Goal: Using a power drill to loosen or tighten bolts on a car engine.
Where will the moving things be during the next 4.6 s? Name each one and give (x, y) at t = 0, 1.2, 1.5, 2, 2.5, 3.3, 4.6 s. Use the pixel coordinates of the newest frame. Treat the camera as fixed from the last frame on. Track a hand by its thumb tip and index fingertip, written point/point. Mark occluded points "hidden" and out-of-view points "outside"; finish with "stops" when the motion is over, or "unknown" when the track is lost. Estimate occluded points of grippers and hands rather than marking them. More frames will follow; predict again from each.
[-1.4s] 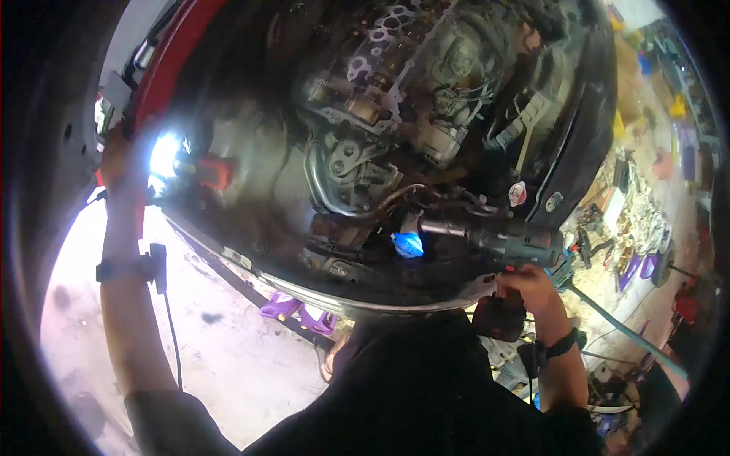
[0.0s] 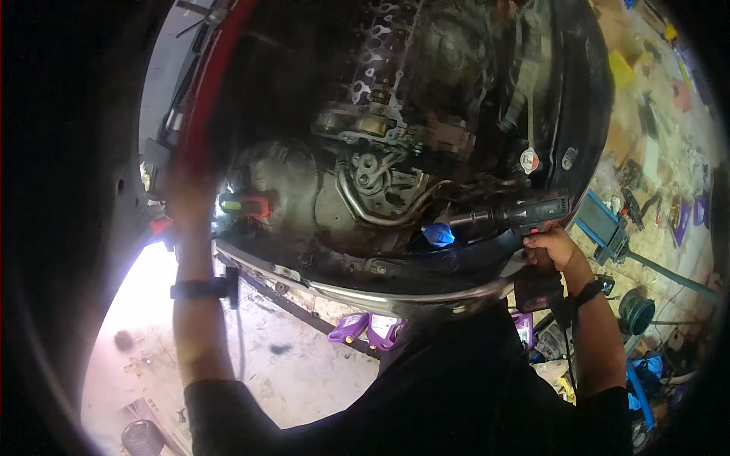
black and red cordless power drill: (534, 221) (379, 153) (380, 150) (431, 158) (567, 324) (523, 288) (522, 279)
left hand: (210, 170)/(193, 160) (308, 253)/(300, 248) (309, 255)/(302, 247) (306, 250)/(300, 245) (427, 290)/(423, 278) (477, 258)/(464, 231) (495, 263)/(481, 242)
right hand: (526, 242)/(527, 236) (386, 167)/(395, 152) (390, 162)/(399, 148) (429, 208)/(449, 164) (549, 346)/(558, 333) (520, 309)/(519, 309) (541, 304)/(542, 295)

